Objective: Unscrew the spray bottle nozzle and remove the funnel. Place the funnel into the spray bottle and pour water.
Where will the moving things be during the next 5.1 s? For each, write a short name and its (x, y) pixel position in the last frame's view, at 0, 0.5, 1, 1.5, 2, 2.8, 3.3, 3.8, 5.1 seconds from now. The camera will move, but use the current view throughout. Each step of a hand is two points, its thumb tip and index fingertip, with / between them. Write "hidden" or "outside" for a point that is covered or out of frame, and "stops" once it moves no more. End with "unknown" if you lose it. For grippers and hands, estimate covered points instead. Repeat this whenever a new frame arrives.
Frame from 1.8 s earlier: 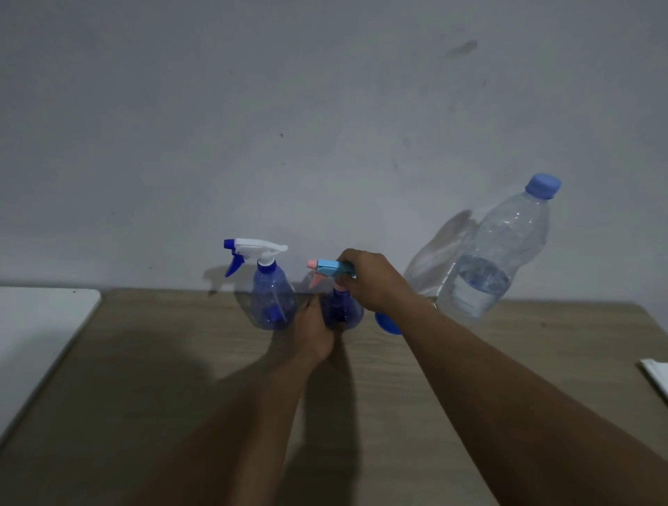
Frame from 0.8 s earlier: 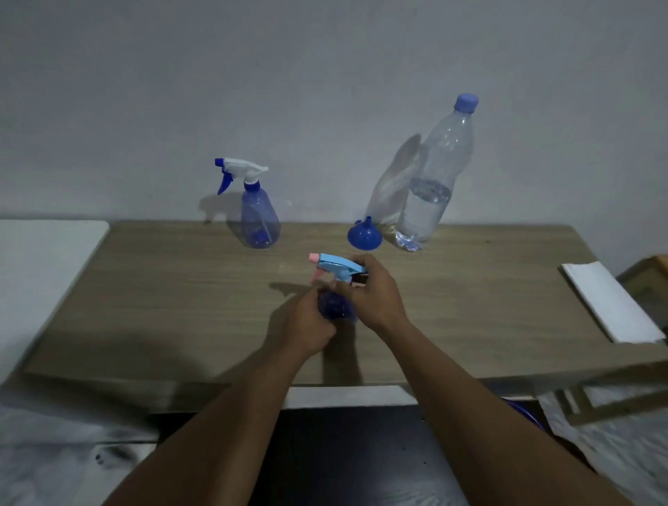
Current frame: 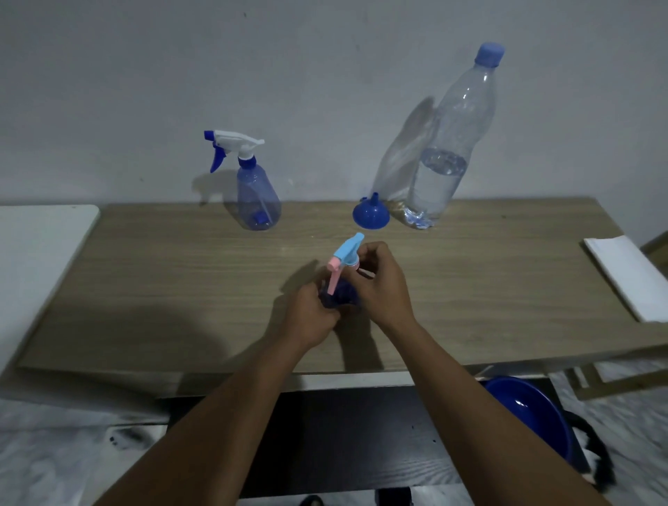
small round purple spray bottle body: (339, 292) (338, 292) (337, 292) (342, 294) (342, 291) (348, 286) (356, 285) stops
light blue and pink spray nozzle: (345, 255) (354, 262) (353, 267) (358, 275) (361, 264) (465, 199) (430, 274) stops
left hand: (337, 313)/(343, 290) (350, 310)/(343, 271) (346, 309)/(343, 274) (356, 310)/(345, 274) (346, 308)/(341, 288) (355, 316)/(355, 279) (368, 306)/(358, 271) (366, 303)/(352, 266) (365, 304)/(356, 271)
right hand: (342, 269)/(355, 258) (346, 267)/(345, 252) (346, 268)/(351, 249) (358, 282)/(361, 232) (334, 265)/(359, 224) (401, 214)/(426, 181) (409, 284)/(415, 272) (375, 229)/(386, 214) (367, 238)/(398, 191)

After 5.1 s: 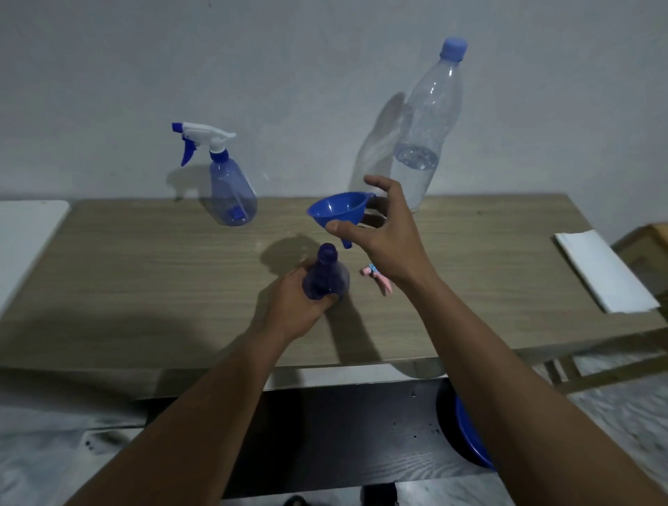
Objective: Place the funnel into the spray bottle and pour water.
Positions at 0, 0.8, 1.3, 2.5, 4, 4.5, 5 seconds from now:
blue plastic funnel: (340, 213) (328, 236) stops
large clear plastic water bottle: (426, 131) (426, 131) (426, 131) (428, 134) (481, 215) stops
light blue bottle cap: (453, 49) (453, 49) (453, 49) (453, 50) (546, 108) (538, 111) (537, 109)
left hand: (336, 297)/(327, 264) (334, 297)/(326, 267) (335, 294)/(325, 271) (442, 163)/(393, 141) (494, 236)/(470, 198) (494, 238)/(465, 197) (499, 238)/(464, 197)
right hand: (332, 228)/(364, 182) (315, 258)/(346, 210) (313, 263)/(345, 211) (418, 120)/(454, 81) (524, 117)/(521, 120) (531, 116)/(518, 112) (530, 109)/(529, 108)

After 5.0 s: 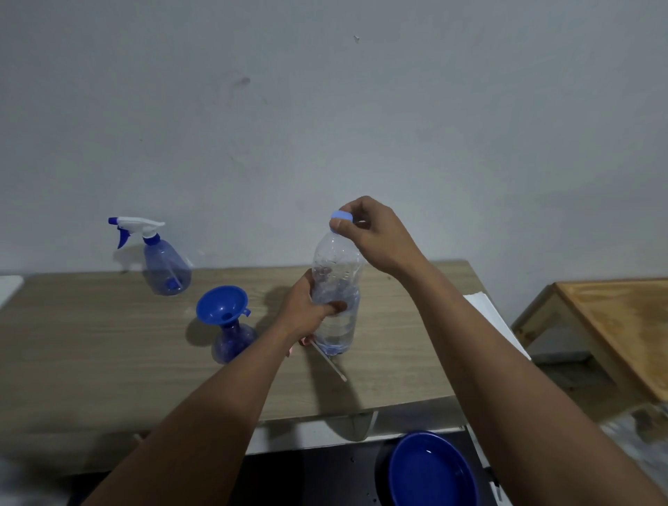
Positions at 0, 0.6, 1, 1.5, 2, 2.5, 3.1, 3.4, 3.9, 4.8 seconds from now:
large clear plastic water bottle: (336, 287) (337, 281) (338, 277) (339, 278) (327, 279) (307, 273) (298, 286) (305, 286) (321, 283) (311, 287)
light blue bottle cap: (341, 218) (387, 254) (368, 356) stops
left hand: (350, 307)/(333, 273) (347, 308)/(326, 277) (348, 305)/(327, 274) (335, 308)/(311, 282) (252, 310)/(184, 299) (243, 313)/(210, 296) (240, 316)/(213, 294) stops
right hand: (334, 219)/(341, 216) (384, 258)/(386, 251) (369, 362)/(368, 358) (347, 296)/(372, 256) (314, 266)/(341, 235) (280, 275)/(261, 222) (267, 291)/(229, 256) (274, 295)/(234, 261) (288, 294)/(247, 265) (282, 293)/(242, 260)

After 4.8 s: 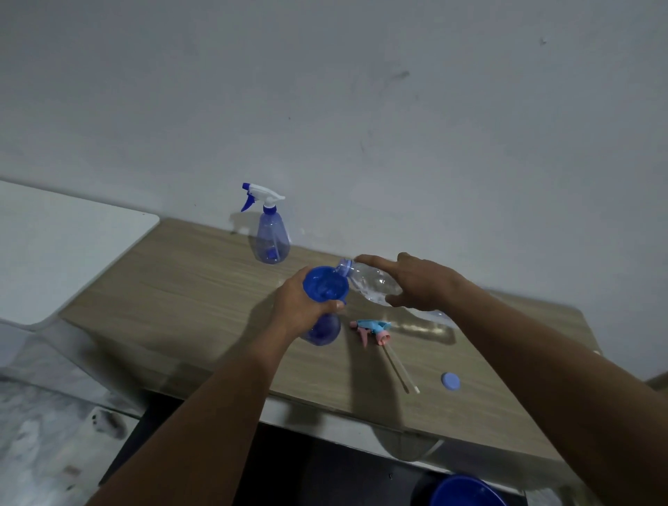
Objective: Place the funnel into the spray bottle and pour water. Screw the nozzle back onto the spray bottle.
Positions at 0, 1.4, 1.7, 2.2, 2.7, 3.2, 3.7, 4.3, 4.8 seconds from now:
small round purple spray bottle body: (325, 328) (325, 328) (322, 326) (322, 327) (322, 319) stops
light blue and pink spray nozzle: (372, 328) (372, 328) (372, 328) (372, 328) (372, 328) (372, 328) (372, 328) (366, 330) (372, 277)
blue plastic funnel: (326, 285) (325, 284) (321, 282) (323, 283) (354, 290) (342, 358) (333, 371) stops
large clear plastic water bottle: (417, 294) (391, 235) stops
left hand: (344, 306)/(327, 274) (343, 305)/(309, 259) (320, 331)/(314, 308) (323, 329)/(321, 317) (324, 329)/(320, 317) (318, 319)/(316, 311) (319, 319)/(316, 312) (320, 323)/(319, 309) (326, 322)/(320, 304)
right hand: (387, 292)/(358, 250) (385, 255)/(416, 219) (302, 298)/(330, 267) (308, 302)/(326, 252) (333, 303)/(364, 279) (322, 367)/(348, 337) (350, 348)/(363, 330) (368, 337)/(371, 318) (375, 291)/(380, 278)

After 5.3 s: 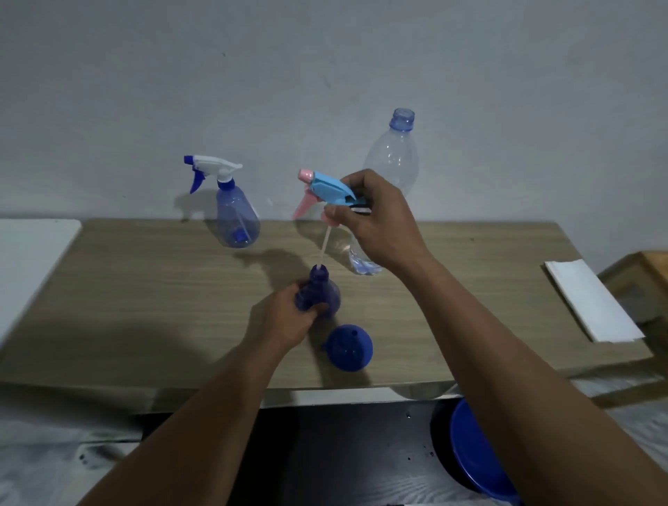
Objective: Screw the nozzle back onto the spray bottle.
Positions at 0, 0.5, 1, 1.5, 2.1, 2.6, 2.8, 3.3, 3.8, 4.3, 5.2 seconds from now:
light blue and pink spray nozzle: (331, 191) (305, 249) (296, 247) (301, 250) (303, 248) (310, 249) (314, 253) stops
left hand: (325, 306)/(315, 283) (323, 306)/(319, 291) (327, 304)/(319, 282) (326, 304)/(321, 286) (325, 304)/(322, 285) (319, 309)/(319, 291) (318, 309)/(320, 287) (319, 308)/(320, 286) (311, 312)/(319, 291) (313, 310)/(317, 288) (318, 308)/(319, 283)
right hand: (329, 211)/(338, 194) (315, 268)/(321, 251) (310, 265)/(316, 248) (315, 271)/(321, 255) (311, 271)/(320, 267) (313, 272)/(316, 266) (305, 273)/(322, 261) (311, 271)/(316, 266) (306, 274)/(315, 271) (305, 271)/(324, 267) (308, 272)/(321, 267)

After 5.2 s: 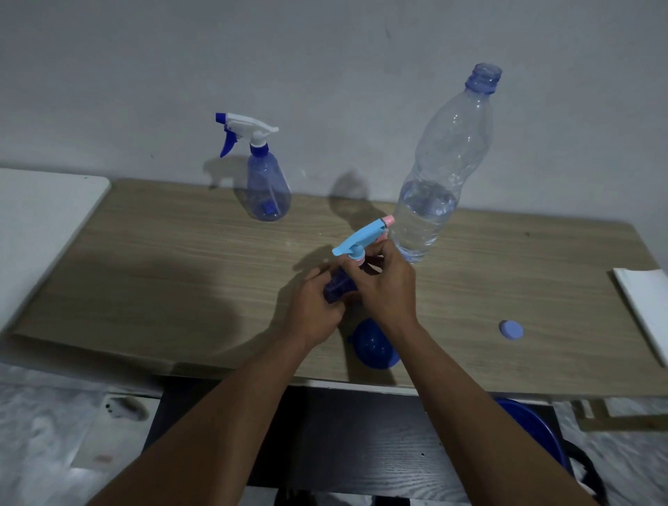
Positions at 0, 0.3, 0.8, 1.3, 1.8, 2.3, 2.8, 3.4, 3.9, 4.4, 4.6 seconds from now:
small round purple spray bottle body: (339, 285) (340, 284) (339, 284) (338, 278) (335, 284) (316, 280) (349, 402) (374, 422) (365, 406) (264, 289) (244, 258)
light blue and pink spray nozzle: (361, 239) (361, 239) (360, 238) (357, 237) (355, 237) (338, 215) (294, 304) (305, 331) (294, 304) (232, 209) (222, 186)
left hand: (350, 296)/(353, 269) (348, 297)/(351, 271) (348, 297)/(350, 273) (339, 298)/(346, 274) (334, 296)/(338, 277) (321, 293)/(317, 277) (223, 340)/(195, 326) (201, 383)/(170, 354) (221, 373)/(197, 337) (273, 318)/(263, 278) (258, 286)/(245, 247)
right hand: (343, 256)/(358, 251) (348, 255)/(357, 246) (345, 255)/(358, 244) (346, 256)/(346, 259) (335, 253)/(373, 233) (322, 233)/(329, 227) (280, 324)/(288, 333) (288, 358)/(313, 357) (282, 317)/(293, 317) (231, 224)/(228, 225) (222, 200)/(231, 193)

